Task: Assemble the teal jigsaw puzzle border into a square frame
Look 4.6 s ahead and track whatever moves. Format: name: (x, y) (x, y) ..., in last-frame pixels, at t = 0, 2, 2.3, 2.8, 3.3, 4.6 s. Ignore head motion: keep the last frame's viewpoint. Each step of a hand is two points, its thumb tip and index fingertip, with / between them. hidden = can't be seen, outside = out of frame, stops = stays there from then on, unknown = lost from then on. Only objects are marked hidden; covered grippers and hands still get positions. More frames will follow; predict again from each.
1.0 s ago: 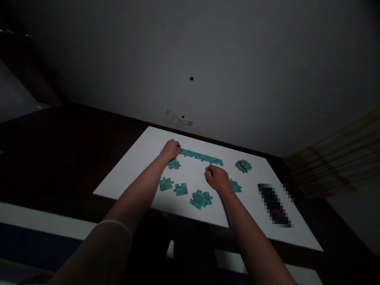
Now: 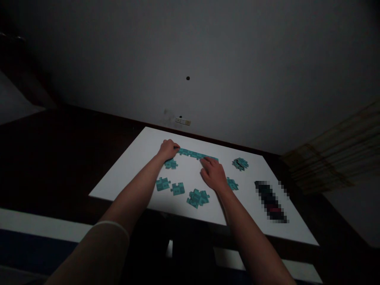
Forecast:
teal edge puzzle piece: (170, 163) (170, 163) (170, 163) (170, 163) (170, 163) (162, 170)
right hand: (204, 169)/(200, 162) (203, 169)/(199, 163) (203, 169)/(199, 163) (204, 169)/(199, 163) (208, 167)/(205, 166) (208, 168)/(205, 169)

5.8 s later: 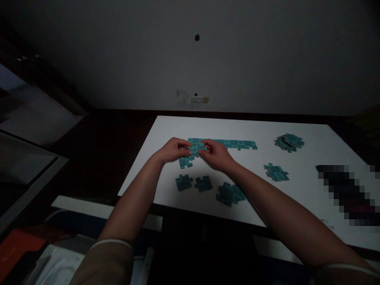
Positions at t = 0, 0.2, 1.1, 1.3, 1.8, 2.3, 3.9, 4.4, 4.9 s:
teal edge puzzle piece: (184, 159) (184, 159) (184, 159) (184, 159) (184, 159) (184, 159) (184, 159) (179, 172) (197, 163)
left hand: (193, 154)/(191, 151) (192, 153)/(192, 147) (183, 152)/(184, 152) (190, 157)/(188, 154) (189, 157)/(187, 152) (189, 150)/(189, 145) (178, 148)/(176, 147) (172, 168)/(172, 155) (192, 151)/(186, 145)

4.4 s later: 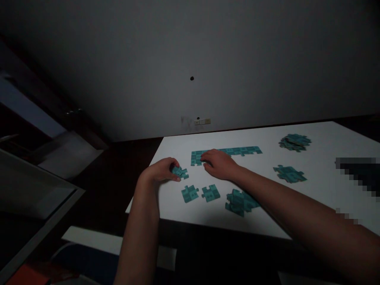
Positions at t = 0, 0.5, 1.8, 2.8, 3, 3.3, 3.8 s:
teal edge puzzle piece: (178, 170) (190, 159) (195, 168) (197, 168) (196, 166) stops
left hand: (179, 181)/(178, 169) (195, 161)/(190, 157) (192, 171)/(192, 168) (193, 170)/(194, 169) (192, 166)/(193, 167) stops
right hand: (205, 165)/(201, 166) (204, 165)/(199, 164) (202, 171)/(201, 170) (201, 176)/(200, 177) (201, 168)/(199, 164) (201, 172)/(196, 172) (202, 171)/(198, 172)

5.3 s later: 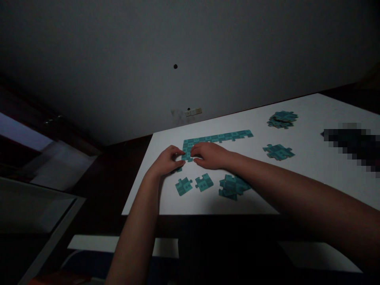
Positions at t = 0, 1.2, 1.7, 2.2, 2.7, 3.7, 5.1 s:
teal edge puzzle piece: (179, 169) (179, 169) (176, 167) (184, 166) stops
left hand: (183, 162)/(184, 156) (181, 167)/(179, 152) (176, 174)/(175, 163) (184, 171)/(184, 162) (184, 172)/(185, 162) (185, 168)/(185, 165) (189, 173)/(187, 162)
right hand: (195, 159)/(189, 161) (196, 157)/(191, 158) (196, 156)/(191, 158) (196, 156)/(191, 154) (196, 156)/(189, 157) (196, 156)/(192, 154) (196, 156)/(192, 154)

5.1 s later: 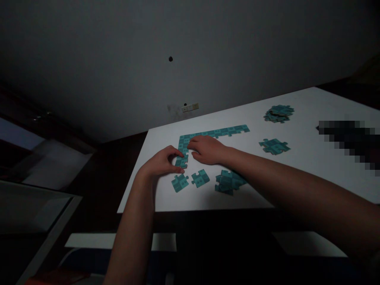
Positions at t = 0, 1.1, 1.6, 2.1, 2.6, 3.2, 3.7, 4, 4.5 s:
teal corner puzzle piece: (180, 183) (181, 182) (180, 178) (180, 172) stops
left hand: (185, 169)/(183, 159) (184, 189)/(182, 175) (181, 185)/(183, 173) (183, 179)/(182, 165) (183, 179)/(182, 168) (183, 179)/(182, 169) (183, 180)/(183, 171) (184, 181)/(184, 171) (181, 175)/(184, 166)

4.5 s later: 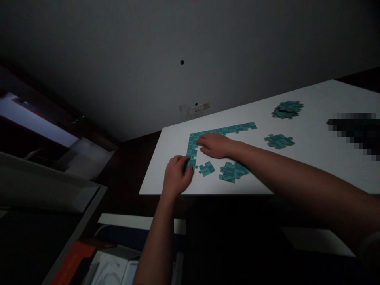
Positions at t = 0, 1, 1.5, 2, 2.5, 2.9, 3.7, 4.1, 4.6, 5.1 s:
teal edge puzzle piece: (207, 169) (206, 159) (207, 156) (207, 158) (207, 158) (207, 158) (226, 134) (239, 144) (239, 142) hidden
teal puzzle piece: (232, 170) (232, 170) (232, 170) (232, 170) (232, 170) (232, 170) (232, 170) (232, 170) (233, 167) (228, 157)
left hand: (190, 166)/(193, 159) (186, 131)/(187, 133) (190, 128)/(193, 130) (193, 130)/(194, 131) (193, 130)/(194, 132) (193, 130)/(194, 132) (193, 130)/(195, 132) (206, 137)/(201, 133) stops
right hand: (201, 148)/(199, 147) (207, 165)/(204, 162) (207, 157)/(197, 154) (201, 149)/(198, 154) (203, 150)/(198, 153) (204, 151)/(199, 154) (218, 132)/(218, 132) (231, 145)/(233, 147) (240, 179)/(227, 166) (223, 153)/(223, 156)

